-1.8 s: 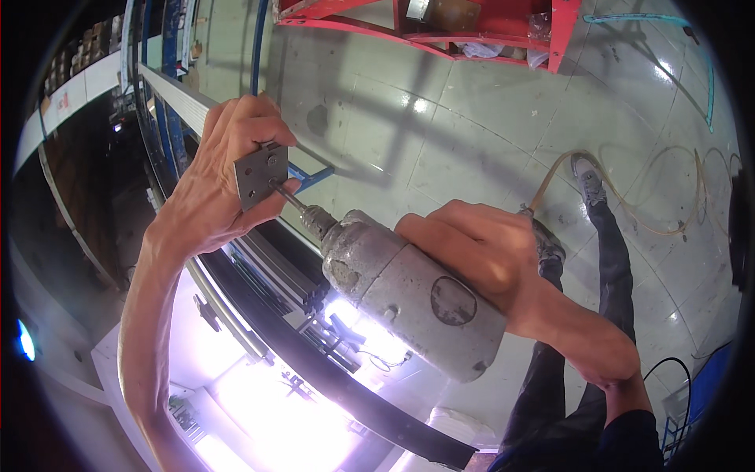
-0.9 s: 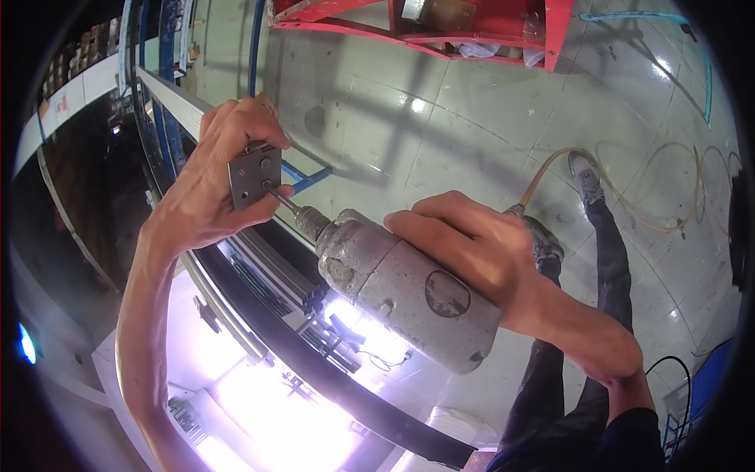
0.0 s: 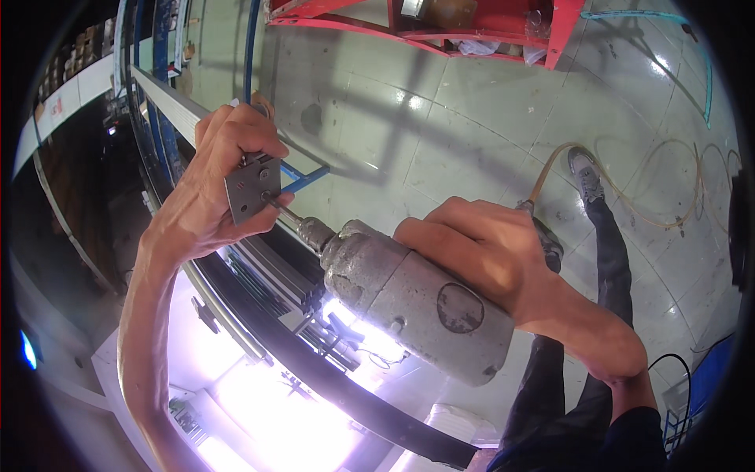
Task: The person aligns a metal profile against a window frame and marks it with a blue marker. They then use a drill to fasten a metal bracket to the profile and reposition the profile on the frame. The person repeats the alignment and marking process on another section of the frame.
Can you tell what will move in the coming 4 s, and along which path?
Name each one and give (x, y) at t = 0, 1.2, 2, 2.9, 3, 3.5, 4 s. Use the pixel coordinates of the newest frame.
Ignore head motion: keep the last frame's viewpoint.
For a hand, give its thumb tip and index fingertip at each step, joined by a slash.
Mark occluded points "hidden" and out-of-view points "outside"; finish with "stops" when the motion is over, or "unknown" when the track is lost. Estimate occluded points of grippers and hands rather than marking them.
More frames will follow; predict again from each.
grey pneumatic drill: (413, 301) (516, 304) (557, 103) (567, 198) (557, 213) (547, 208) (548, 213)
long ribbed aluminium profile with end bracket: (172, 106) (159, 99) (166, 153) (178, 189) (179, 188) (184, 181) (227, 169)
left hand: (275, 198)/(281, 147) (303, 208)/(273, 100) (305, 133)/(214, 132) (290, 179)/(209, 112) (293, 174)/(206, 113) (285, 191)/(203, 121) (290, 163)/(206, 120)
right hand: (429, 271)/(406, 235) (517, 275)/(509, 246) (558, 118)/(559, 107) (560, 203)/(558, 188) (562, 212)/(556, 197) (559, 214)/(553, 195) (562, 220)/(559, 197)

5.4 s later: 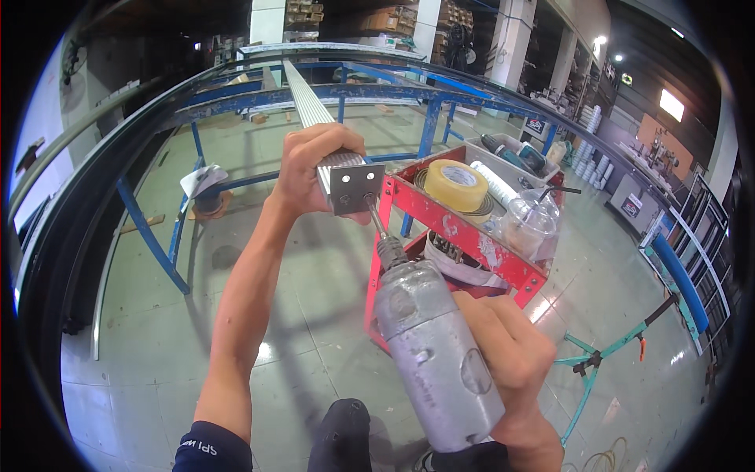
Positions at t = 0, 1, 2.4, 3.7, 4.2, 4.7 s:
grey pneumatic drill: (436, 348) (456, 334) (540, 161) stops
long ribbed aluminium profile with end bracket: (310, 109) (309, 102) (316, 88) (326, 124) (305, 44) hidden
left hand: (373, 222)/(355, 153) (378, 225)/(360, 151) (325, 164)/(302, 121) (434, 463)/(409, 467) (358, 127)/(375, 195) unknown
right hand: (446, 341)/(456, 298) (443, 345)/(456, 298) (554, 173)/(546, 156) (375, 329)/(379, 322) (379, 432)/(382, 423) unknown

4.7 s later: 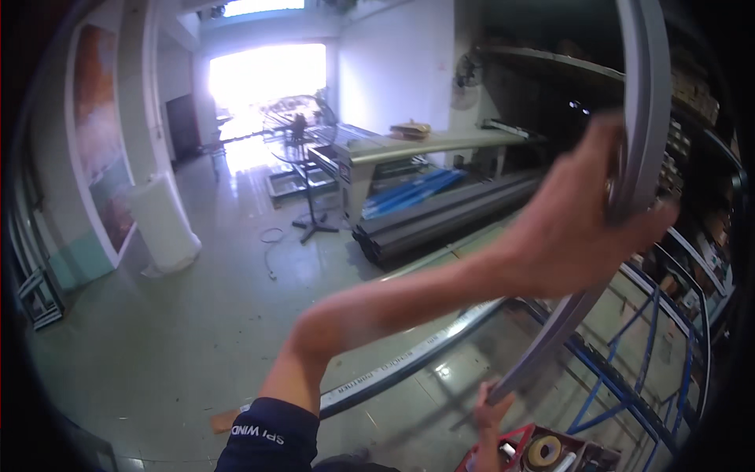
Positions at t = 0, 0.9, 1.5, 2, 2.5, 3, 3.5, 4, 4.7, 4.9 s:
long ribbed aluminium profile with end bracket: (608, 260) (515, 396) (534, 390) (571, 366) (568, 362) (535, 395) (516, 396) (514, 399) (540, 383) (558, 379)
left hand: (648, 222)/(613, 153) (285, 363)/(286, 358) (344, 457)/(356, 469) (480, 427)/(495, 435) (454, 432)/(455, 433) (487, 439)/(493, 430) (489, 437)/(496, 428) (485, 434)/(495, 426) (486, 419)/(486, 419) (474, 434)/(473, 436)
right hand: (485, 389)/(487, 391) (527, 396)/(541, 379) (423, 456)/(414, 464) (528, 402)/(531, 407) (521, 439)/(507, 435) (487, 442)/(497, 440) (495, 441)/(500, 436) (495, 440)/(501, 438) (502, 414)/(511, 418) (459, 454)/(472, 454)

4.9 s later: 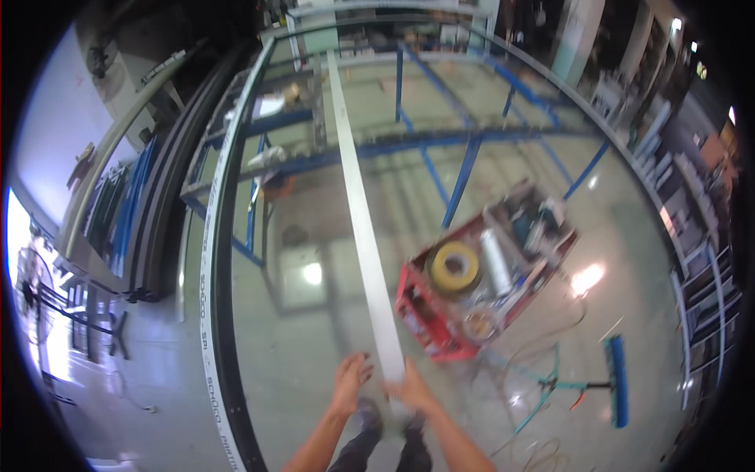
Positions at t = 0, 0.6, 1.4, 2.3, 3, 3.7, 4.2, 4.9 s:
long ribbed aluminium profile with end bracket: (357, 206) (395, 289) (523, 387) (569, 419) (597, 396) (527, 452) (463, 463) (466, 470)
left hand: (359, 358)/(364, 354) (421, 346)/(428, 363) (85, 35)/outside (147, 465)/(149, 445) outside outside outside outside
right hand: (381, 385)/(391, 365) outside unknown

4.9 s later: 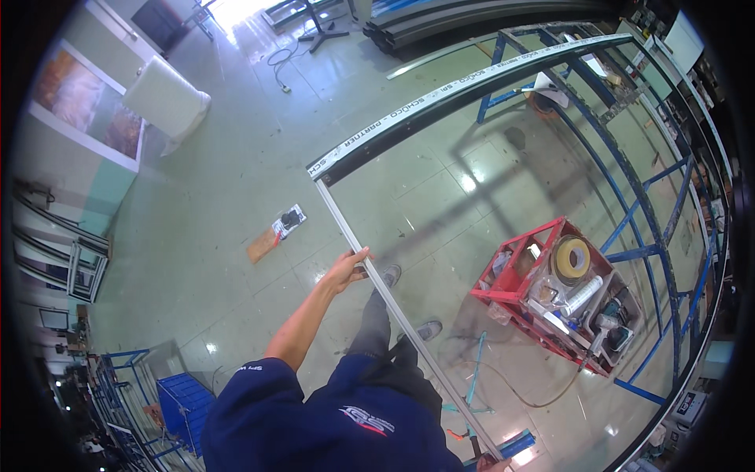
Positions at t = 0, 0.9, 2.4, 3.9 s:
long ribbed aluminium profile with end bracket: (408, 330) (376, 282) (375, 278) (373, 273)
left hand: (367, 248)/(369, 254) (325, 188)/(307, 165) (324, 183)/(312, 165) (318, 177)/(320, 163)
right hand: (514, 442)/(511, 447) (389, 304)/(409, 289) (385, 293)/(393, 290) (392, 302)/(398, 290)

